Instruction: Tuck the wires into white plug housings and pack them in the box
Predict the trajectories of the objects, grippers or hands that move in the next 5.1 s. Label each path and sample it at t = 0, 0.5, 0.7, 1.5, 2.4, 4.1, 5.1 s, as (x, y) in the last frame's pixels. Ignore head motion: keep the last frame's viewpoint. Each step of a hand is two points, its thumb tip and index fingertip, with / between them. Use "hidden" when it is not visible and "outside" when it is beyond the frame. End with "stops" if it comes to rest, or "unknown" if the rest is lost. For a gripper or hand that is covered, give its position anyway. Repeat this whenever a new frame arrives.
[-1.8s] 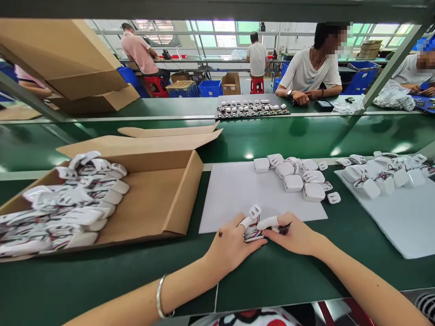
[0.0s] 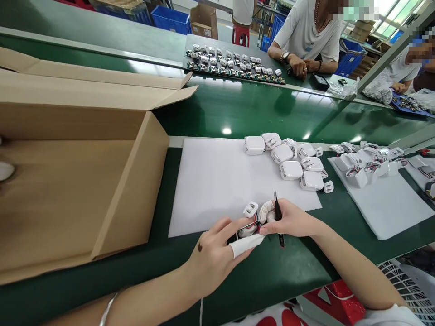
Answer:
black tweezers: (279, 217) (279, 203) (296, 211) (282, 226) (283, 236) hidden (293, 236)
left hand: (250, 239)/(260, 237) (252, 236)/(257, 236) (252, 236)/(255, 237) (251, 235)/(254, 236) (250, 234)/(253, 236) (250, 235)/(249, 242) (252, 239)/(251, 242)
right hand: (256, 237)/(264, 230) (282, 194)/(275, 190) (291, 208)/(282, 207) (280, 223)/(275, 232) (274, 230)/(265, 236) unknown

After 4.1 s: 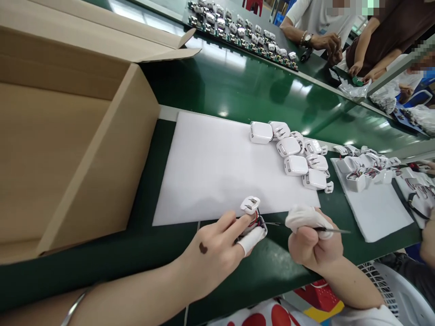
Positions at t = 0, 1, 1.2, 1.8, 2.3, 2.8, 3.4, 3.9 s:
black tweezers: hidden (309, 242) (305, 239) (293, 228) (318, 239) (301, 235) (292, 235) (300, 232)
left hand: (251, 232)/(249, 239) (253, 236)/(252, 240) (253, 233)/(258, 233) (249, 235)/(255, 236) (252, 237)/(254, 237) (254, 238)/(249, 241) (254, 238)/(253, 241) (255, 238)/(254, 240)

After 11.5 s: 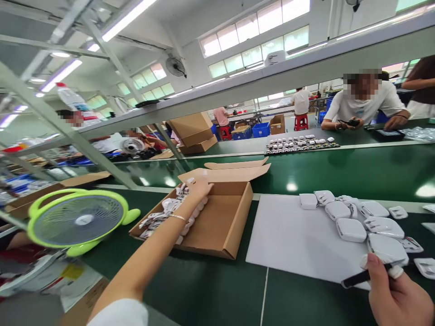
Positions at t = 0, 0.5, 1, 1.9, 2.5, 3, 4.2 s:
black tweezers: (367, 274) (361, 266) (343, 249) (329, 262) (329, 258) (329, 259) (334, 249)
white plug housing with wires: (308, 201) (310, 198) (300, 249) (318, 271) (317, 274) (315, 277) (312, 281)
left hand: (214, 183)/(209, 177) (321, 203)/(317, 191) (311, 262)/(304, 236) (310, 270)/(307, 242) (311, 270)/(306, 241) (310, 270)/(306, 242) (306, 272)/(314, 267)
right hand: (359, 259)/(371, 286) (366, 249)/(376, 279) (334, 244)/(344, 268) (327, 257)/(312, 254) (309, 258)/(314, 263) (310, 262)/(315, 266) (318, 243)/(322, 258)

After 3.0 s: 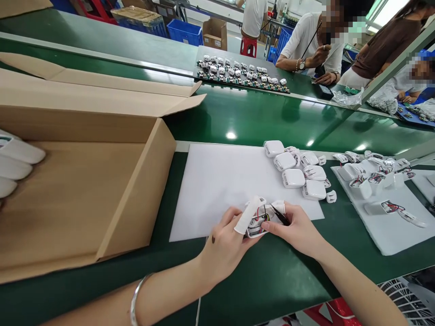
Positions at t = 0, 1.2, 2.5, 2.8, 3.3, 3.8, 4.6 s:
black tweezers: (279, 215) (286, 205) (296, 215) (293, 219) (302, 225) (289, 221) (284, 216)
left hand: (260, 229)/(259, 205) (255, 232)/(264, 226) (257, 229)/(265, 227) (257, 230)/(264, 225) (257, 231)/(265, 227) stops
right hand: (261, 223)/(264, 222) (273, 204)/(272, 214) (293, 211)/(285, 219) (288, 216)/(277, 219) (294, 222)/(284, 223) (285, 218)/(273, 220) (285, 212)/(278, 221)

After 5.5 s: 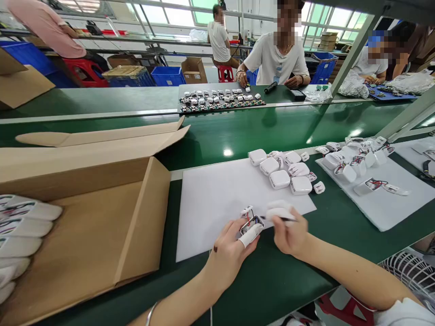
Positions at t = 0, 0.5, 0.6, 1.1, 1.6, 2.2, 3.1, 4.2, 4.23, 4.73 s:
black tweezers: (279, 218) (269, 214) (268, 215) (266, 214) (277, 209) (284, 213) (270, 213) stops
left hand: (252, 232)/(258, 229) (250, 234)/(257, 235) (250, 234)/(257, 236) (254, 235)/(258, 238) (254, 233)/(259, 233) (253, 233)/(260, 230) (252, 233)/(257, 230) (254, 235)/(256, 215) stops
right hand: (274, 219)/(263, 221) (267, 215)/(258, 224) (265, 218)/(258, 226) (263, 210)/(261, 220) (278, 204)/(271, 216) (280, 214)/(268, 214) (267, 211)/(274, 230) (271, 210)/(272, 228) (273, 210)/(274, 228) (272, 207)/(279, 226)

